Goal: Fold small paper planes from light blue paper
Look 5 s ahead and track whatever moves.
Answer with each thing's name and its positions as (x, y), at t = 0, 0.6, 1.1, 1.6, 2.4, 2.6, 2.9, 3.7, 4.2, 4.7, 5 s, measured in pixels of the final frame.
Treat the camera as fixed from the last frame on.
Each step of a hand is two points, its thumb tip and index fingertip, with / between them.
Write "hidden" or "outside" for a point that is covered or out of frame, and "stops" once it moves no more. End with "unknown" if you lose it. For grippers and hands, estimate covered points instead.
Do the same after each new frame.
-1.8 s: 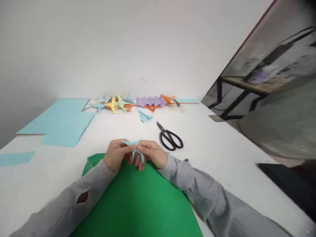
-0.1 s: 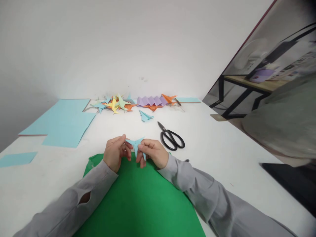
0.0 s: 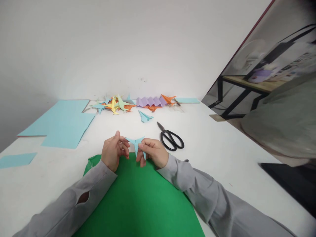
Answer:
left hand: (123, 131)/(128, 142) (136, 142)/(133, 147) (137, 142)/(135, 145) (137, 145)/(139, 141) (134, 146)/(139, 141) (137, 148)/(138, 142) (138, 150)/(137, 144) (138, 148)/(136, 145) (138, 146)/(136, 146) stops
right hand: (138, 144)/(140, 151) (137, 143)/(140, 145) (140, 142)/(142, 142) (141, 144)/(137, 144) (139, 145)/(138, 142) (139, 146)/(139, 142) (139, 148)/(138, 143) stops

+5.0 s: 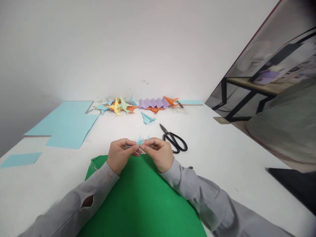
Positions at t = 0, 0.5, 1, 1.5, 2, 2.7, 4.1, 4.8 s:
right hand: (139, 146)/(143, 146) (144, 142)/(142, 142) (139, 148)/(142, 147) stops

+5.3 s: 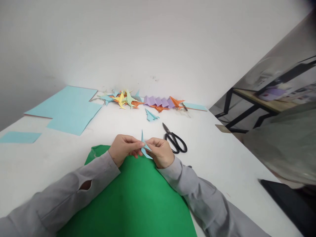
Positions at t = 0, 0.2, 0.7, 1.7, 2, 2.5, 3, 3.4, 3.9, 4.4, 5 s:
left hand: (147, 145)/(144, 147) (147, 144)/(144, 147) (143, 139)/(140, 142) (146, 141)/(143, 146) (147, 142)/(142, 147) (150, 142)/(144, 148) (148, 146)/(143, 147) (146, 143)/(141, 145) (143, 144)/(143, 144) (143, 144)/(141, 146) (135, 149)/(136, 152)
right hand: (143, 144)/(144, 146) (142, 147)/(144, 146) (142, 148)/(141, 142) (144, 142)/(144, 142) (143, 143)/(144, 143) (144, 141)/(144, 141) (142, 142)/(144, 143) (139, 149)/(143, 145) (141, 147)/(143, 146) (140, 148)/(142, 144) (142, 152)/(140, 151)

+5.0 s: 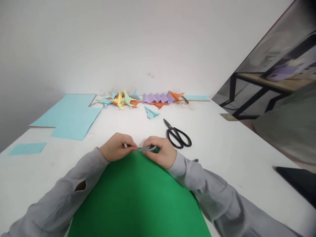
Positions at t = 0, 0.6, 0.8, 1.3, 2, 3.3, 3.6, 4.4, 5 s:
light blue folded paper plane: (145, 149) (145, 142) (145, 142) (145, 140) (145, 139) (146, 141) (146, 140) (149, 138) (149, 138)
left hand: (136, 149)/(138, 152) (147, 154)/(144, 154) (147, 154)/(144, 153) (149, 150)/(144, 151) (150, 149)/(145, 152) (150, 148)/(148, 152) (150, 148)/(147, 152) (147, 147)/(148, 151) (146, 148)/(148, 151)
right hand: (144, 151)/(142, 151) (144, 144)/(144, 135) (144, 144)/(144, 135) (145, 140)/(147, 130) (145, 139)/(148, 130) (143, 140)/(150, 147) (144, 138)/(151, 146) (147, 135)/(153, 144) (148, 135)/(153, 143)

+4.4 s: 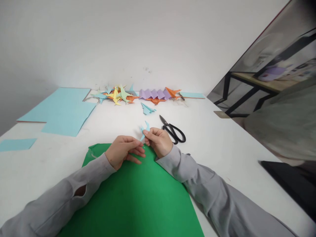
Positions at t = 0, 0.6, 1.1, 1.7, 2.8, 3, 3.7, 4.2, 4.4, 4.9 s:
light blue folded paper plane: (144, 134) (144, 133) (144, 135) (141, 136) (142, 136) (141, 136) (145, 133) (147, 133) (147, 134) (142, 141)
left hand: (143, 142)/(143, 146) (142, 144)/(143, 146) (142, 142)/(146, 147) (144, 142)/(146, 148) (146, 144)/(146, 147) (146, 143)/(146, 148) (148, 145)/(147, 148) (144, 144)/(148, 143) (143, 144)/(149, 144) (137, 142)/(135, 137)
right hand: (143, 131)/(148, 139) (143, 130)/(149, 139) (143, 131)/(149, 139) (139, 135)/(146, 143) (140, 136)/(147, 143) (139, 136)/(147, 143) (145, 130)/(150, 139) (147, 134)/(147, 138) (147, 137)/(147, 140) (141, 143)/(139, 140)

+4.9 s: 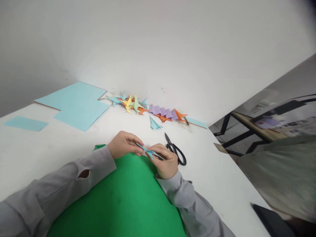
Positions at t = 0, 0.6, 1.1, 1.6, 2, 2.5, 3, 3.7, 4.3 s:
light blue folded paper plane: (150, 152) (150, 153) (153, 150) (155, 149) (154, 150) (156, 149) (154, 150) (151, 150) (149, 150)
left hand: (145, 152)/(144, 146) (146, 152)/(145, 151) (149, 151)/(146, 150) (148, 147)/(144, 149) (149, 150)/(142, 153) (147, 150)/(142, 153) (151, 152)/(144, 155) (149, 153)/(143, 157) (150, 157)/(141, 157)
right hand: (147, 153)/(146, 150) (145, 154)/(144, 153) (148, 149)/(147, 154) (148, 149)/(149, 154) (146, 149)/(148, 156) (149, 149)/(152, 155) (147, 150)/(149, 155) (146, 148)/(147, 155) (146, 150)/(146, 155)

